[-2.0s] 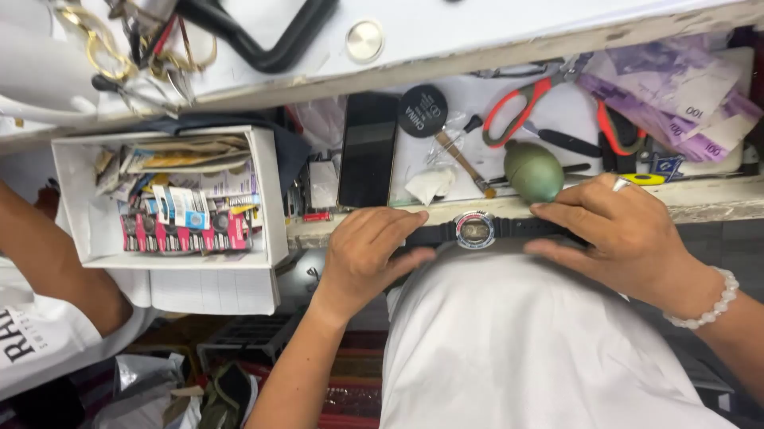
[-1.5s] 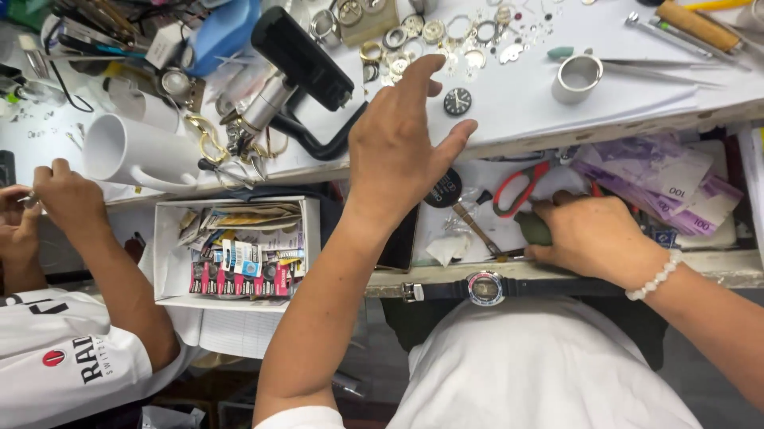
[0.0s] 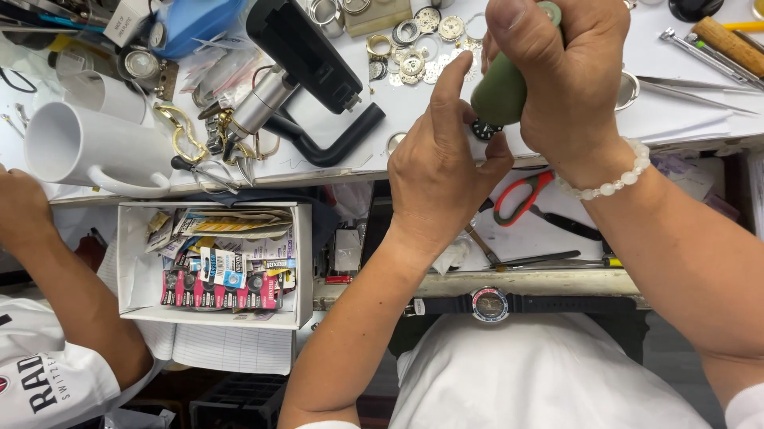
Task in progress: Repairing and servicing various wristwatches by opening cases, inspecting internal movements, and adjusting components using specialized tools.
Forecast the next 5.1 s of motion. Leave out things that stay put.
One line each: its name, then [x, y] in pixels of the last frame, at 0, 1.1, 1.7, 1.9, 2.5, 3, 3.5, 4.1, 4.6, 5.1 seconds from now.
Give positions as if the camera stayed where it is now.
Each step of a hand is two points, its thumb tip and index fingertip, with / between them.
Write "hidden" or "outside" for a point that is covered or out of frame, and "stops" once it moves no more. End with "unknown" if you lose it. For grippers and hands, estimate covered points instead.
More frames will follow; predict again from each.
wristwatch case with black strap: [489, 305] [489, 305] [507, 243] [515, 222] [483, 250] [482, 255] stops
watch movement with black dial: [485, 126] [469, 155] [417, 266] [432, 252] [459, 252] [480, 254] stops
green rubber dust blower: [509, 79] hidden hidden hidden [575, 244] stops
left hand: [482, 142]/[460, 65] [456, 170]/[466, 155] [433, 280]/[416, 235] [443, 274]/[408, 206] [434, 264]/[425, 192] [444, 267]/[436, 189] [451, 267]/[439, 189] [451, 262]/[440, 186] [456, 259]/[440, 184] [464, 248]/[444, 183]
right hand: [501, 4]/[506, 42] [512, 300]/[514, 242] [496, 267]/[491, 242] [519, 235]/[506, 219] [499, 279]/[479, 216] [502, 285]/[481, 216] [503, 288]/[482, 217] [503, 286]/[481, 216] [500, 286]/[479, 217] [496, 287]/[475, 217]

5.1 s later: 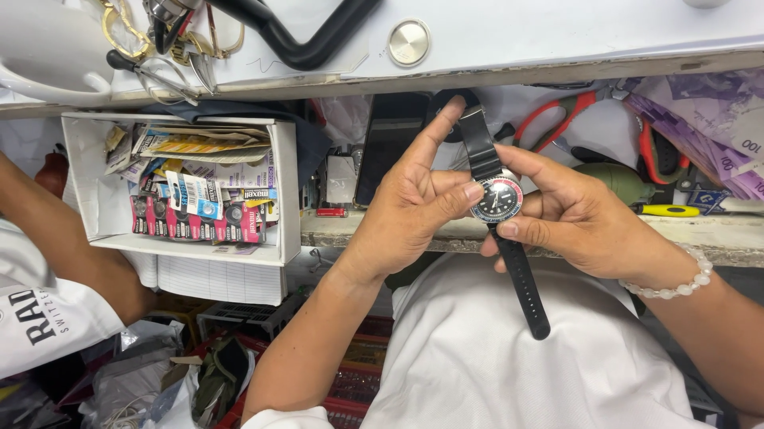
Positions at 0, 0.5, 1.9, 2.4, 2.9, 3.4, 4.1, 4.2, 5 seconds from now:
wristwatch case with black strap: [498, 198] [497, 200] [461, 190] [466, 182] [478, 184] [491, 185] [506, 174] [510, 176] [513, 180]
watch movement with black dial: [498, 198] [497, 199] [461, 190] [465, 182] [475, 184] [488, 185] [505, 173] [508, 176] [512, 180]
silver cylindrical loupe: outside outside outside [587, 26] [576, 4] stops
small teal cleaning putty: hidden hidden outside outside outside outside [692, 51] outside hidden
watch crown and stem: hidden hidden hidden outside outside outside hidden hidden [590, 166]
left hand: [478, 188]/[459, 100] [480, 192]/[444, 96] [482, 221]/[462, 151] [486, 209]/[468, 142] [499, 213]/[481, 144] [511, 214]/[493, 142] [535, 207]/[503, 127] [538, 211]/[507, 129] [543, 218]/[507, 131]

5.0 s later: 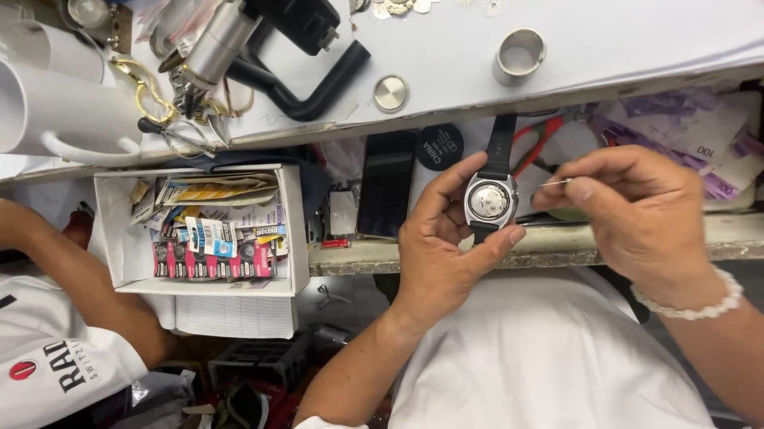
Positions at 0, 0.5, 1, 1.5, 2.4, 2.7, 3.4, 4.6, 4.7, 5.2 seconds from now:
wristwatch case with black strap: [489, 201] [498, 208] [504, 211] [506, 216] [451, 247] [437, 245] [438, 239] [507, 197] [515, 195] [499, 105]
watch movement with black dial: [489, 201] [498, 208] [504, 211] [506, 216] [451, 247] [437, 245] [438, 239] [507, 197] [515, 195] [499, 105]
round steel case back: [390, 93] [390, 93] [390, 93] [390, 93] [390, 93] [390, 93] [544, 189] [562, 67] [564, 55] [573, 53]
watch crown and stem: [555, 184] [540, 200] [535, 206] [534, 214] hidden hidden hidden hidden hidden hidden
left hand: [520, 231]/[481, 160] [527, 240]/[490, 167] [528, 239]/[497, 167] [525, 248]/[505, 174] [484, 269]/[467, 210] [460, 274]/[412, 171] [452, 268]/[397, 149] [521, 233]/[492, 64] [525, 232]/[503, 60] [503, 153]/outside
right hand: [570, 185]/[568, 171] [550, 201]/[551, 191] [542, 209]/[544, 196] [535, 221]/[539, 216] [577, 34]/outside [396, 134]/[369, 73] [547, 207]/[568, 182] [575, 37]/[601, 49] [557, 23]/[601, 26] outside

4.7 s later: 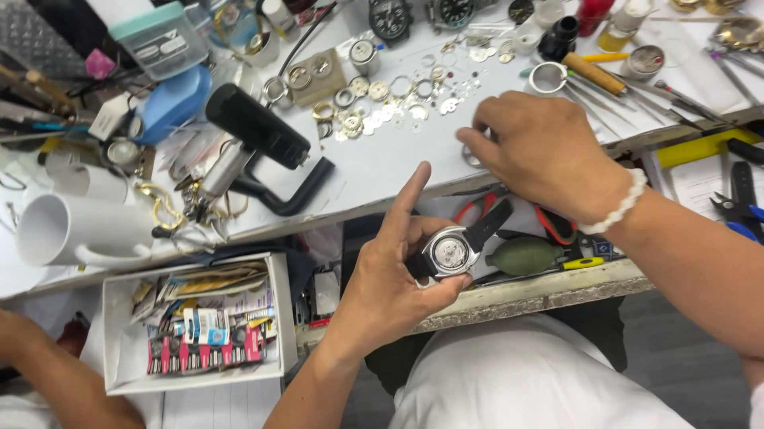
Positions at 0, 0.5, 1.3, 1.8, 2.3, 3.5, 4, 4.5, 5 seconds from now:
wristwatch case with black strap: [449, 253] [426, 193] [424, 195] [421, 199] stops
watch movement with black dial: [449, 253] [426, 193] [424, 195] [421, 199] stops
small teal cleaning putty: hidden hidden hidden hidden [446, 186] [428, 204] [426, 209] [434, 208] [429, 195]
left hand: [463, 281]/[422, 165] [436, 224]/[403, 101] [442, 228]/[399, 102] [443, 227]/[394, 107] [445, 229]/[395, 112] [440, 217]/[400, 120] stops
right hand: [464, 136]/[494, 136] [533, 83]/[547, 74] [529, 194]/[539, 193] [532, 168]/[532, 194] [457, 188]/[453, 172] [443, 199]/[439, 197] [441, 202]/[436, 200] [447, 202]/[443, 201] [441, 186]/[441, 186]

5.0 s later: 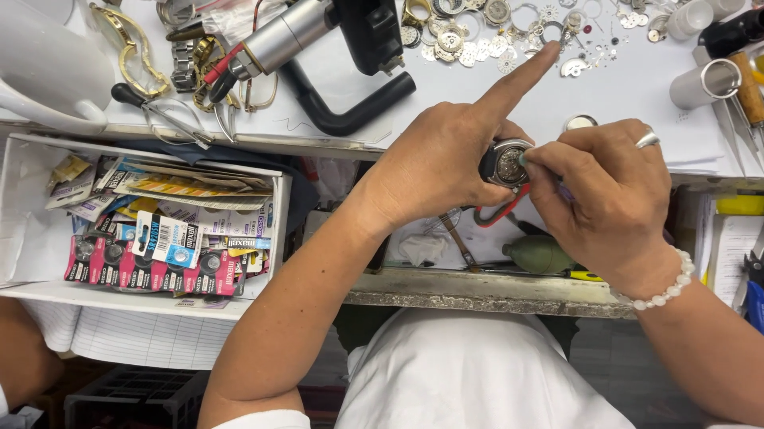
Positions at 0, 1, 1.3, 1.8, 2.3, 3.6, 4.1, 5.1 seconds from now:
round steel case back: [580, 127] [580, 127] [580, 127] [580, 127] [580, 127] [573, 133] [554, 144] [509, 171]
small teal cleaning putty: [524, 160] [522, 160] [517, 169] [522, 174] [545, 173] hidden hidden [647, 128]
left hand: [500, 189]/[549, 47] [506, 192]/[547, 43] [505, 194]/[548, 43] [502, 190]/[547, 42] [497, 193]/[545, 44] [518, 207]/[545, 44] [523, 210]/[536, 39] [510, 199]/[534, 39]
right hand: [537, 153]/[538, 152] [540, 153]/[538, 153] [535, 166]/[534, 159] [530, 168]/[532, 169] [567, 165]/[567, 165] [574, 153]/[563, 103] [599, 168]/[561, 143] [500, 187]/[521, 167]

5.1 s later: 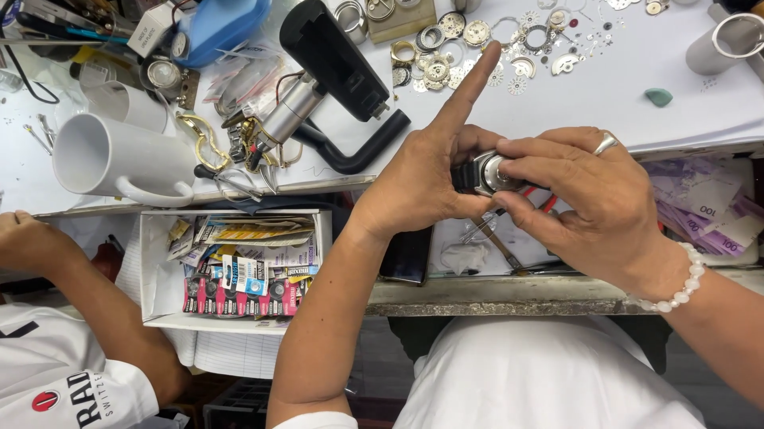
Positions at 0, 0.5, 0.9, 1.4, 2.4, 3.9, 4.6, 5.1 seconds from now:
wristwatch case with black strap: [492, 174] [495, 177] [506, 216] [541, 249] [549, 274] [538, 261] [538, 236] [539, 267]
round steel case back: [500, 173] [499, 177] [511, 214] [547, 250] [556, 274] [535, 266] [536, 240] [535, 266]
left hand: [508, 199]/[490, 48] [515, 204]/[489, 53] [523, 241]/[494, 93] [561, 275]/[544, 130] [530, 306]/[532, 179] [520, 268]/[521, 177] [528, 256]/[529, 200] [535, 271]/[498, 276]
right hand: [494, 189]/[509, 167] [494, 196]/[503, 159] [508, 230]/[516, 199] [536, 268]/[542, 230] [530, 293]/[551, 254] [555, 271]/[542, 230] [557, 216]/[544, 197] [528, 279]/[550, 267]

